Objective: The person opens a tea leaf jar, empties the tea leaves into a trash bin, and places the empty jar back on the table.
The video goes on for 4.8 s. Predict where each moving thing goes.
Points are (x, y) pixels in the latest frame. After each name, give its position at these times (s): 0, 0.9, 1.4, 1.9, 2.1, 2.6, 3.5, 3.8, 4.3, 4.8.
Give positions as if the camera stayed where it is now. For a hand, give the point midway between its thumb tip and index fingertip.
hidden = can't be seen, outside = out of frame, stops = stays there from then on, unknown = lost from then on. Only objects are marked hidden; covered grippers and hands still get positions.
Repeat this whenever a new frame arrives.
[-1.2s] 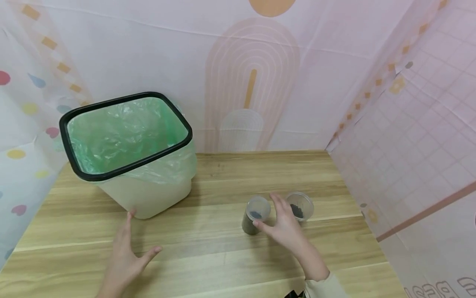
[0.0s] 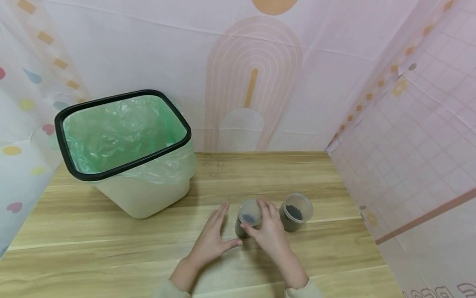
clear plastic tea jar: (246, 222) (238, 224) (235, 224) (231, 228) (229, 231) (228, 236) (230, 236) (229, 238) (229, 235) (230, 240)
clear round jar lid: (251, 211) (248, 215) (246, 217) (246, 223) (246, 225) (247, 230) (247, 229) (248, 232) (245, 228) (248, 235)
left hand: (224, 221) (232, 220) (227, 223) (223, 228) (224, 231) (225, 236) (222, 236) (224, 238) (219, 235) (222, 242)
right hand: (239, 211) (237, 213) (234, 216) (231, 219) (229, 220) (226, 227) (231, 224) (231, 228) (235, 222) (230, 231)

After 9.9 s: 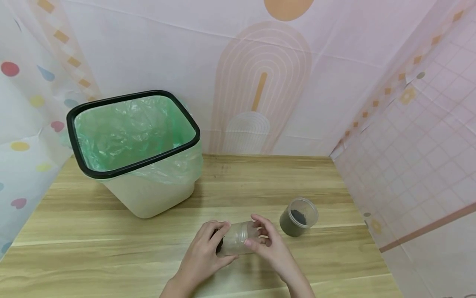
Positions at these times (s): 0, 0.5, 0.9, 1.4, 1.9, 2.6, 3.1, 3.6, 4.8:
clear plastic tea jar: (232, 240) (231, 241) (231, 240) (230, 241) (229, 240) (225, 238) stops
clear round jar lid: (251, 235) (253, 236) (251, 236) (252, 235) (256, 236) (259, 233) (261, 233) (261, 236) (258, 239)
left hand: (224, 240) (223, 240) (223, 241) (222, 241) (222, 239) (216, 237) stops
right hand: (238, 227) (237, 232) (236, 229) (237, 230) (240, 232) (243, 229) (246, 230) (246, 233) (243, 236)

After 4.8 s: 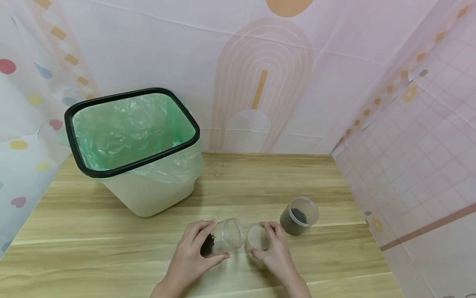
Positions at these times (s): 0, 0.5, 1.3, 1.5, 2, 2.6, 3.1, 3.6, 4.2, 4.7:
clear plastic tea jar: (222, 238) (221, 238) (221, 238) (221, 238) (221, 238) (222, 237) (220, 238) (220, 238) (217, 237) (210, 238)
left hand: (213, 238) (212, 237) (212, 238) (213, 237) (213, 237) (213, 237) (213, 237) (213, 237) (209, 237) (202, 237)
right hand: (244, 235) (242, 237) (241, 241) (239, 241) (239, 242) (238, 241) (238, 241) (239, 241) (240, 230) (236, 224)

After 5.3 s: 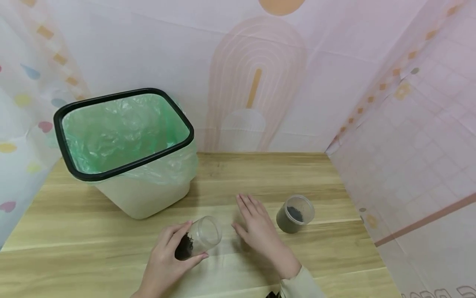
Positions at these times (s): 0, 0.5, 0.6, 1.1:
clear plastic tea jar: (198, 238) (192, 239) (191, 240) (188, 237)
left hand: (189, 237) (184, 239) (182, 240) (178, 238)
right hand: (225, 209) (222, 186) (220, 181) (210, 167)

